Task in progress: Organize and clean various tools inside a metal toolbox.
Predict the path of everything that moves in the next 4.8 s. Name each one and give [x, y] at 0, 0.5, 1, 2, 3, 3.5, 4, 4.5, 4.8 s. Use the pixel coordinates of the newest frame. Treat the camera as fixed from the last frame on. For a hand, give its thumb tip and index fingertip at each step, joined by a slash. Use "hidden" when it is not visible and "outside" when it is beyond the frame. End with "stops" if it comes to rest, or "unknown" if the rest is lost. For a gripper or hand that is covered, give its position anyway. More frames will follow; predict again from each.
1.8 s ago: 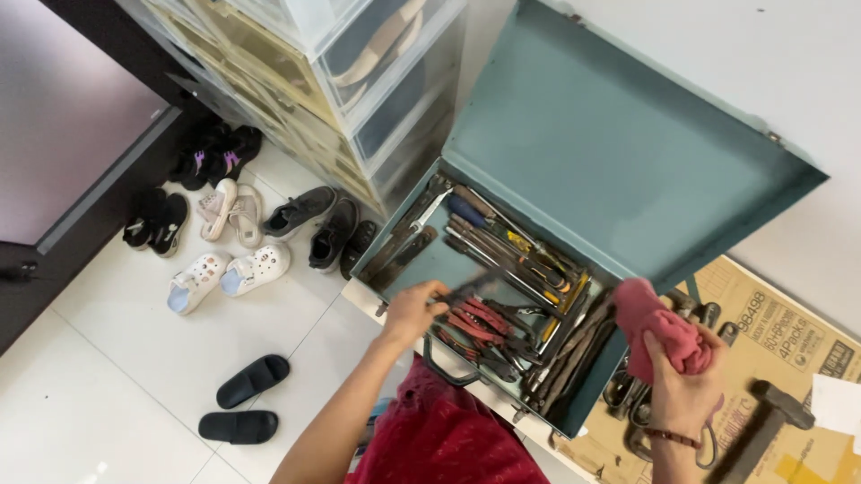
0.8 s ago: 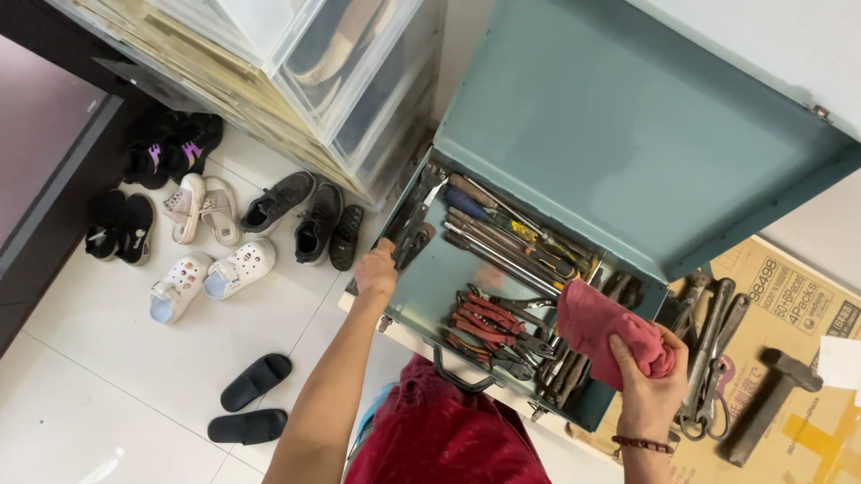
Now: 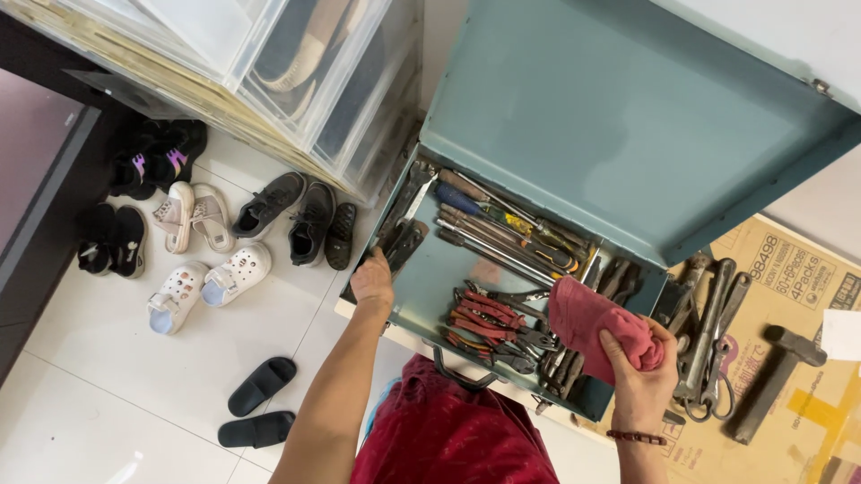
red cleaning cloth: [600, 327] [605, 329] [621, 330] [666, 414] [787, 441] stops
small open-end wrench: hidden hidden hidden hidden hidden [726, 360] [724, 365] [728, 371] [747, 378]
flat silver metal strip: [711, 306] [711, 306] [711, 306] [711, 306] [711, 306] [724, 306] [741, 328] [730, 340] [730, 340]
left hand: [378, 263]/[376, 257] [382, 279]/[382, 246] [572, 284]/[565, 246] [673, 392]/[687, 364] [653, 300]/[682, 255] [649, 299]/[673, 258] stops
right hand: [605, 334]/[639, 322] [610, 334]/[642, 321] [620, 338]/[654, 328] [667, 396]/[669, 396] [739, 371]/[753, 373] [729, 353]/[736, 358] [717, 373]/[712, 375] [717, 384]/[715, 383] [732, 389]/[730, 383]

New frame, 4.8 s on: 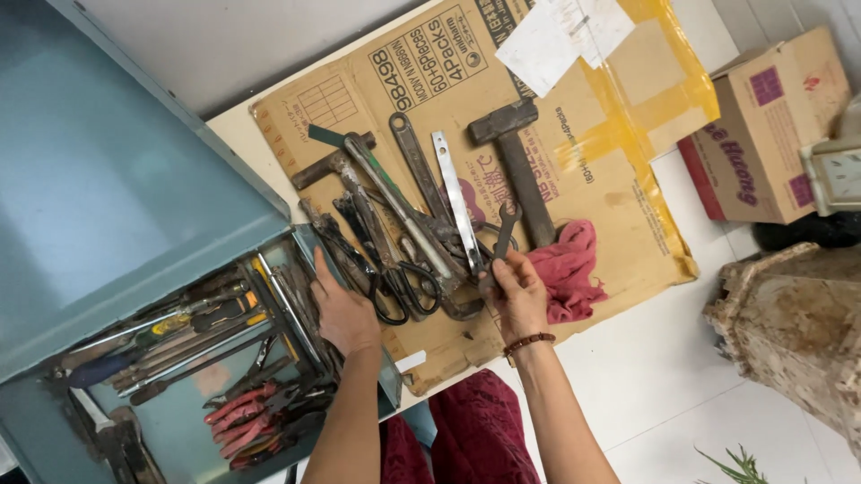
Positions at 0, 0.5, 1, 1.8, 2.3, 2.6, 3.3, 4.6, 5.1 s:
red cleaning cloth: [566, 272] [566, 272] [554, 272] [470, 332] [374, 382] [344, 377] [306, 417] [347, 419] [391, 414]
small open-end wrench: [504, 234] [482, 267] [451, 270] hidden hidden [230, 392] [203, 448] hidden hidden
left hand: [344, 294]/[310, 248] [476, 300]/[469, 289] [446, 287]/[457, 286] [477, 340]/[467, 319] [344, 380]/[340, 360] [255, 407]/[251, 395] [228, 453]/[212, 456] [142, 397]/[112, 381] [259, 382]/[240, 354]
right hand: [499, 263]/[498, 253] [481, 301]/[480, 284] [510, 315]/[545, 258] [477, 327]/[499, 313] [365, 379]/[383, 356] [332, 380]/[350, 339] [285, 419]/[300, 383] [341, 415]/[357, 388] [397, 409]/[415, 386]

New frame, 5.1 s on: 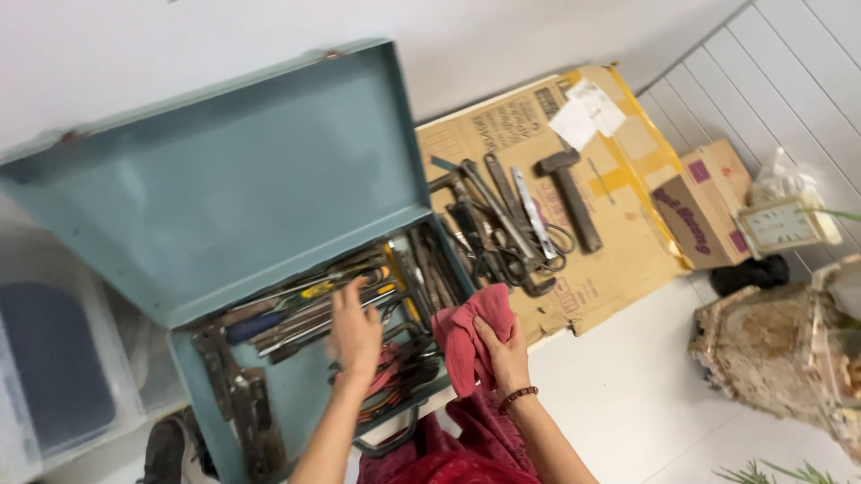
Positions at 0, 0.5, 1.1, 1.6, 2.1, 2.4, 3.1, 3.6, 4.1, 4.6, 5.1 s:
red cleaning cloth: [471, 333] [521, 338] [554, 308] [567, 291] [569, 291] [575, 285] [582, 288] stops
flat silver metal strip: [534, 214] [534, 214] [534, 214] [534, 214] [534, 214] [534, 214] [515, 204] [510, 207] [526, 205] stops
steel pipe wrench: [503, 225] [503, 225] [503, 225] [503, 225] [503, 225] [503, 225] [503, 225] [503, 225] [503, 225] [479, 213] [477, 217]
left hand: [370, 307]/[361, 279] [475, 290]/[470, 260] [481, 278]/[470, 240] [474, 275]/[468, 237] [473, 278]/[464, 241] [478, 278]/[465, 242] [479, 277]/[463, 242] [480, 280]/[461, 244] [480, 279]/[460, 244] [480, 278]/[465, 256] [478, 281]/[465, 266]
right hand: [480, 320]/[487, 310] [554, 321]/[564, 314] [587, 284]/[600, 286] [568, 287]/[580, 259] [560, 287]/[580, 257] [562, 273]/[587, 249] [543, 242]/[549, 234] [537, 245]/[546, 238] [551, 243]/[557, 240] [499, 229]/[510, 214] [492, 231]/[506, 218]

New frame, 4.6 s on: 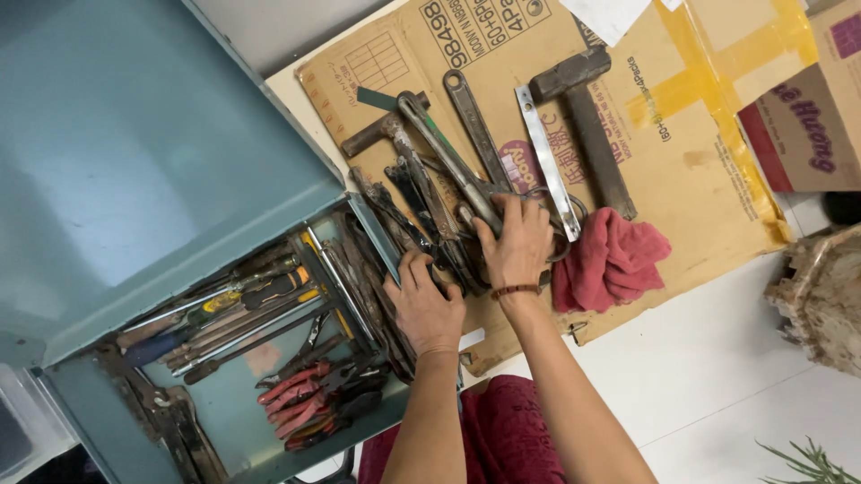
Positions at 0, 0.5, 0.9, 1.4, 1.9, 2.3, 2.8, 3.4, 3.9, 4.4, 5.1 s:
steel pipe wrench: [463, 179] [463, 178] [489, 173] [491, 180] stops
black-handled scissors: [449, 242] [449, 242] [449, 242] [449, 246] [453, 248] [475, 247] [537, 213] [547, 218] stops
flat black multi-wrenches: [409, 192] [409, 192] [409, 192] [409, 192] [409, 192] [409, 192] [409, 192] [409, 192] [409, 192] [400, 197] [445, 244]
left hand: [447, 288]/[428, 259] [447, 289]/[430, 270] [445, 290]/[428, 269] [437, 289]/[426, 270] [433, 285]/[426, 269] [433, 285]/[425, 268] [429, 288]/[426, 269] [429, 289]/[423, 268] [426, 289]/[419, 268] [436, 284]/[419, 263] [427, 290]/[424, 271]
right hand: [480, 221]/[497, 199] [474, 215]/[497, 196] [502, 213]/[522, 194] [453, 278]/[470, 249] [450, 273]/[472, 255] [465, 269]/[491, 264] [530, 238]/[556, 224] [473, 280]/[479, 264] [453, 270]/[465, 258] [417, 233]/[435, 216] [468, 268]/[477, 267]

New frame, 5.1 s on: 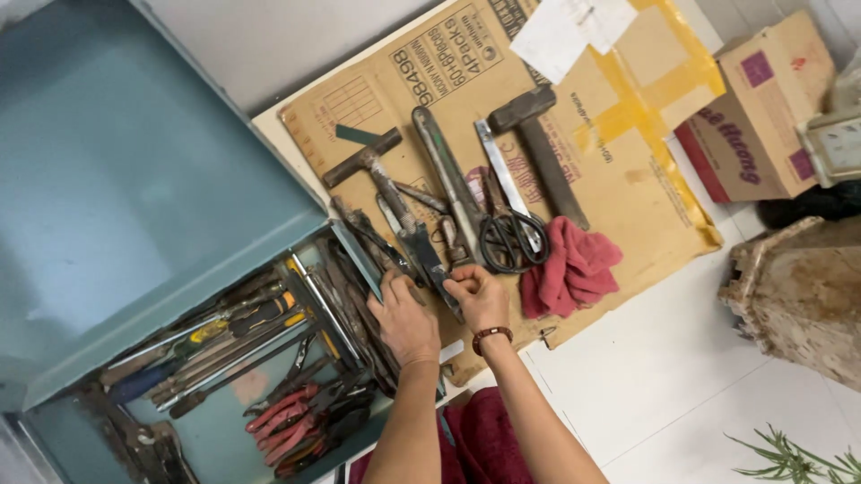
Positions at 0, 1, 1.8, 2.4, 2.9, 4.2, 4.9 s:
red cleaning cloth: [570, 268] [570, 268] [569, 298] [472, 375] [466, 355] [381, 436] [380, 441]
flat black multi-wrenches: [425, 258] [474, 310] [459, 329] [459, 472] outside [338, 386] [286, 391]
left hand: [412, 304]/[407, 286] [460, 300]/[455, 300] [451, 322]/[455, 315] [449, 366]/[441, 344] [442, 424]/[436, 395] [323, 389]/[342, 347] [256, 379]/[277, 358]
right hand: [448, 281]/[457, 279] [498, 328]/[497, 318] [594, 292]/[586, 284] [494, 363]/[549, 319] [491, 350]/[513, 333] [359, 428]/[390, 365] [364, 430]/[374, 380]

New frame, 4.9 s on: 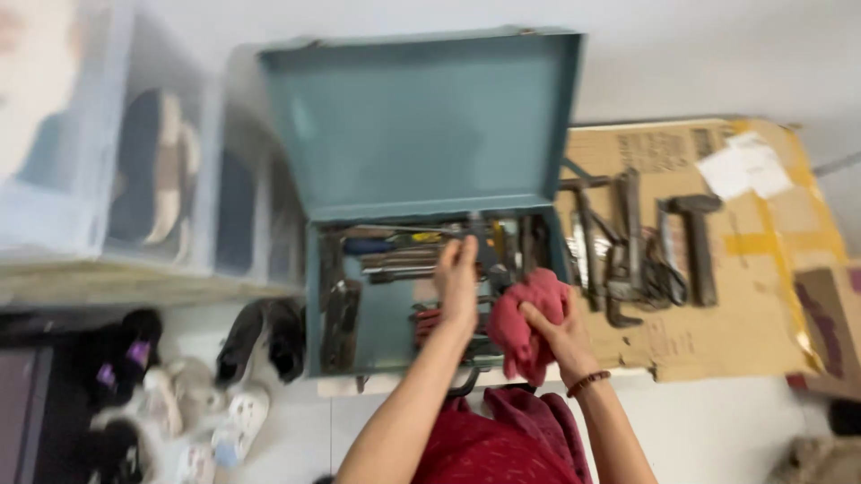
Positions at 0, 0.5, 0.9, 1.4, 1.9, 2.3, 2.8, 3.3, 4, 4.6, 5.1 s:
red cleaning cloth: [526, 323] [492, 312] [510, 317] [513, 324] [534, 323] [562, 322] [629, 340] [654, 343] [667, 324] [670, 328] [653, 302]
flat black multi-wrenches: [486, 255] [412, 255] [323, 299] [326, 305] [332, 301] [326, 283] stops
thin dark metal tool: [537, 222] [537, 222] [537, 222] [537, 222] [537, 222] [537, 222] [537, 222] [537, 222] [532, 217] [539, 213] [572, 242]
left hand: [468, 239]/[469, 243] [430, 272]/[427, 273] [330, 323]/[324, 321] [320, 326]/[314, 325] [326, 327]/[319, 316] [362, 306]/[366, 275] [488, 278]/[498, 260] [556, 271]/[558, 261] [523, 211]/[529, 193] [544, 208]/[545, 205] [545, 238]/[540, 240]
right hand: [531, 301]/[541, 282] [487, 294]/[508, 276] [504, 298]/[534, 281] [507, 306]/[532, 290] [530, 305]/[557, 291] [567, 302]/[592, 294] [643, 320]/[665, 322] [670, 325]/[685, 335] [675, 306]/[690, 311] [678, 308]/[692, 314] [687, 288]/[673, 280]

